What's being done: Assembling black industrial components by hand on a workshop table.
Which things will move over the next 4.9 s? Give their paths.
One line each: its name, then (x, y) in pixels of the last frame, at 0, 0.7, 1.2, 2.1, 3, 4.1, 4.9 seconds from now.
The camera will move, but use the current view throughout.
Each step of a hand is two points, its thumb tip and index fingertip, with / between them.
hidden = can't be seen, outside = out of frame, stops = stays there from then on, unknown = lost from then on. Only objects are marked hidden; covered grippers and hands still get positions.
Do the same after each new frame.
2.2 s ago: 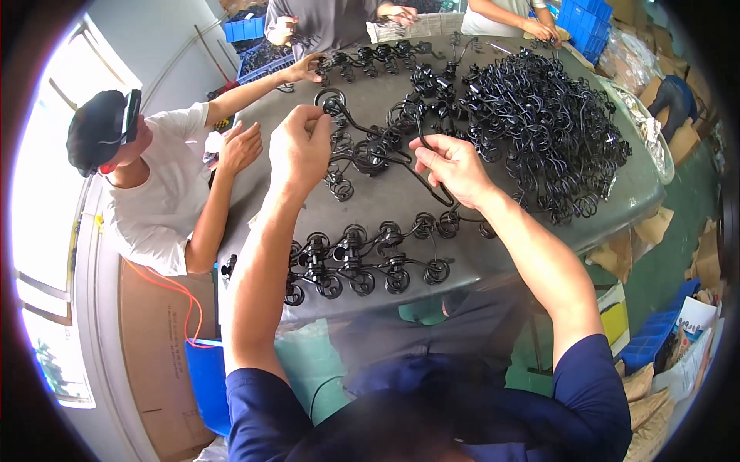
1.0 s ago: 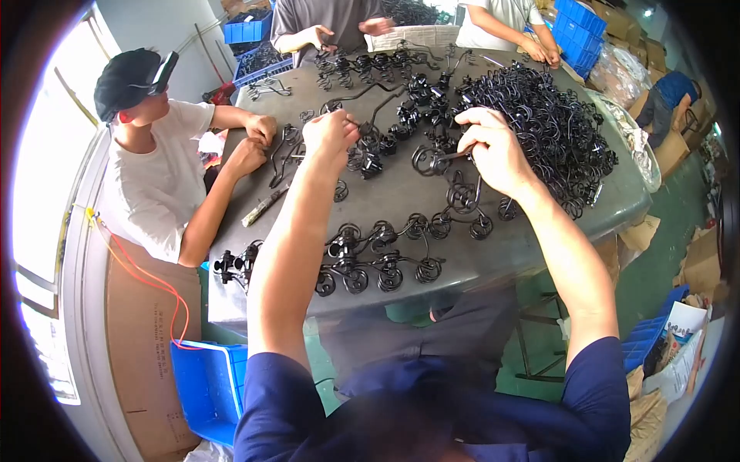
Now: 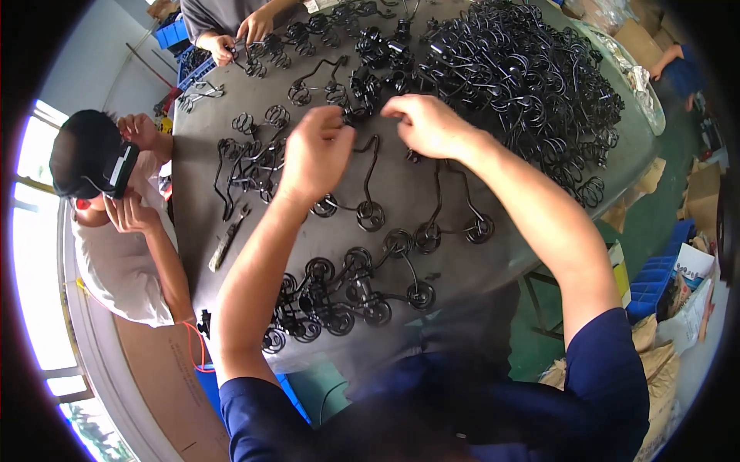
black metal clamp with bolt: (361, 113) (434, 145) (461, 187) (475, 224) (458, 207) (458, 215) (467, 208)
left hand: (352, 134)/(343, 114) (418, 204)/(422, 179) (455, 176)/(463, 177) (476, 230)/(466, 186) (457, 200)/(448, 171) (460, 193)/(458, 170) (469, 195)/(460, 171)
right hand: (401, 131)/(385, 118) (454, 144)/(445, 136) (483, 205)/(472, 160) (491, 207)/(475, 192) (483, 202)/(475, 207) (482, 210)/(477, 205) (487, 215)/(483, 207)

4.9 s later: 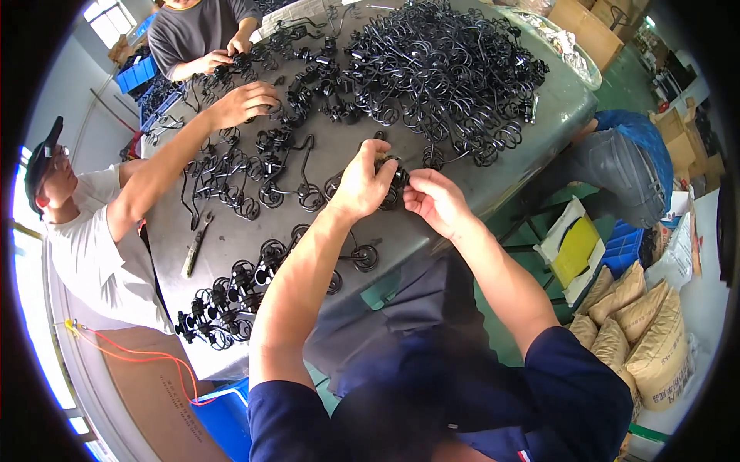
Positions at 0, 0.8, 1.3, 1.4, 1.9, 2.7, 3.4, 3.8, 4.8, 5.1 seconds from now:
black metal clamp with bolt: (394, 177) (397, 180) (381, 159) (378, 153) (356, 148) (363, 142) (358, 141) (350, 137) (356, 153) (355, 153)
left hand: (392, 164)/(382, 147) (393, 166)/(381, 148) (378, 148)/(374, 139) (368, 139)/(365, 130) (347, 140)/(341, 133) (355, 144)/(351, 130) (340, 142)/(340, 145) (337, 134)/(339, 135) (352, 142)/(349, 146) (348, 146)/(348, 151)
right hand: (415, 179)/(411, 174) (418, 176)/(409, 171) (400, 155)/(396, 151) (400, 148)/(394, 145) (396, 163)/(394, 152) (370, 152)/(370, 136) (362, 152)/(358, 135) (343, 155)/(343, 131) (392, 151)/(387, 147) (405, 180)/(399, 173)

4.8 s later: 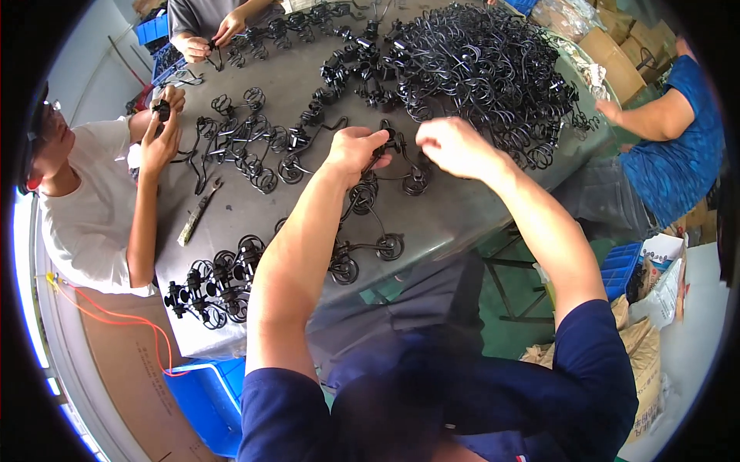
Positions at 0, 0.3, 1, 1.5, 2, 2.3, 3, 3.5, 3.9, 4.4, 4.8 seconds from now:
black wire frame with two coil springs: (392, 166) (392, 166) (392, 166) (390, 165) (392, 164) (397, 160) (397, 143) (387, 136) (385, 141) (395, 148) (396, 158)
black metal clamp with bolt: (387, 142) (387, 143) (386, 140) (389, 141) (390, 138) (394, 135) (389, 123) (378, 112) (377, 115) (392, 126) (393, 132)
left hand: (386, 130)/(380, 134) (382, 134)/(378, 139) (377, 132)/(378, 135) (386, 129)/(380, 135) (386, 114)/(390, 128) (387, 113)/(391, 125) (382, 108)/(388, 106) (370, 105)/(369, 97) (377, 110)/(369, 96) (395, 122)/(377, 99) (367, 98)/(390, 102)
right hand: (428, 148)/(422, 143) (432, 179)/(427, 170) (401, 131)/(398, 134) (399, 132)/(399, 139) (427, 151)/(420, 141) (412, 135)/(412, 128) (409, 129)/(398, 115) (439, 150)/(430, 140) (424, 156)/(425, 148) (412, 130)/(409, 118) (418, 131)/(417, 130)

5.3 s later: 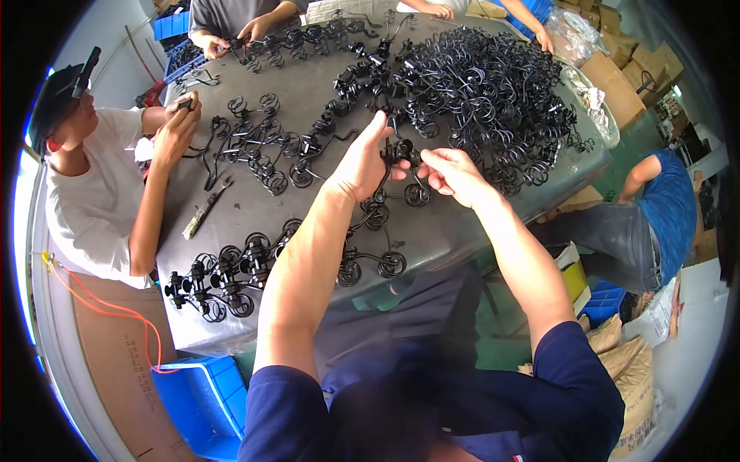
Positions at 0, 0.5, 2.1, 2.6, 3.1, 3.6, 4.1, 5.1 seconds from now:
left hand: (379, 111)/(397, 133) (389, 137)/(397, 149) (397, 134)/(396, 123) (401, 135)/(399, 124) (401, 135)/(399, 125) (401, 136)/(399, 126) (397, 128)/(400, 137) (375, 161)/(376, 164)
right hand: (423, 155)/(420, 162) (410, 144)/(411, 170) (426, 157)/(424, 145) (424, 147)/(427, 161) (421, 143)/(423, 162) (423, 141)/(424, 159) (420, 146)/(419, 173) (409, 151)/(412, 164)

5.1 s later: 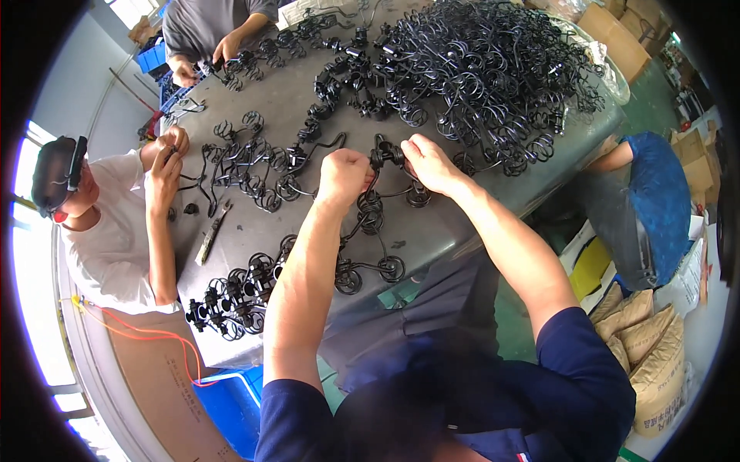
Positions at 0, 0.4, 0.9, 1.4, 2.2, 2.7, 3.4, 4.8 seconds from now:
black wire frame with two coil springs: (391, 179) (384, 165) (389, 156) (366, 170) (371, 171) (389, 181) (436, 182) (441, 213)
black metal clamp with bolt: (385, 154) (382, 141) (381, 150) (358, 170) (368, 173) (386, 184) (433, 186) (433, 209)
left hand: (366, 160)/(368, 162) (374, 154)/(364, 152) (408, 181)/(355, 138) (384, 191)/(326, 160) (386, 188)/(349, 170) (409, 203)/(371, 183) (453, 210)/(410, 185) (456, 237)/(414, 214)
right hand: (401, 143)/(408, 155) (401, 137)/(401, 154) (405, 134)/(381, 144) (380, 166)/(364, 180) (396, 194)/(409, 189) (415, 198)/(428, 197) (462, 205)/(468, 214) (454, 222)/(467, 224)

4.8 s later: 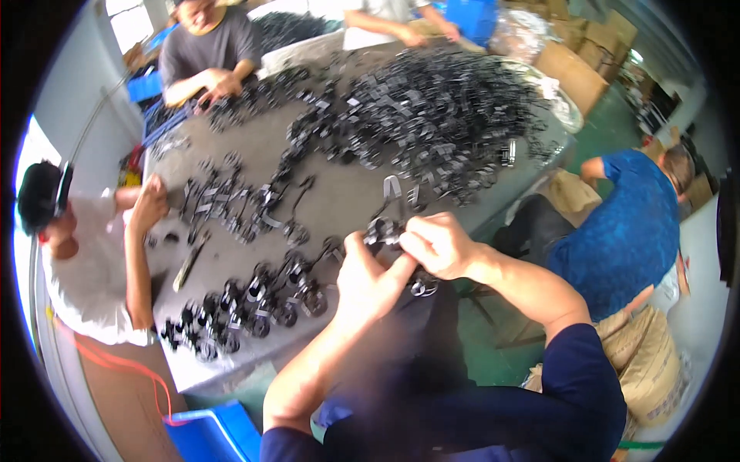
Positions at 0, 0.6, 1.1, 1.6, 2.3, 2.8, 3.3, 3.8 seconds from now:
black wire frame with two coil springs: (393, 237) (404, 235) (406, 233) (394, 252) (368, 254) (358, 256) (354, 257) (350, 259)
black metal clamp with bolt: (386, 233) (402, 235) (405, 236) (397, 250) (363, 255) (357, 254) (351, 255) (347, 257)
left hand: (408, 257)/(371, 242) (414, 254)/(372, 242) (419, 256)/(374, 238) (435, 271)/(408, 260) (404, 297)/(375, 274) (381, 310)/(362, 281) (335, 292)/(308, 247) (332, 291)/(310, 251)
right hand: (403, 241)/(416, 243) (414, 232)/(426, 244) (422, 224)/(430, 242) (382, 237)/(391, 235) (346, 241)/(351, 237) (377, 268)/(360, 230) (369, 258)/(348, 234) (357, 265)/(341, 241)

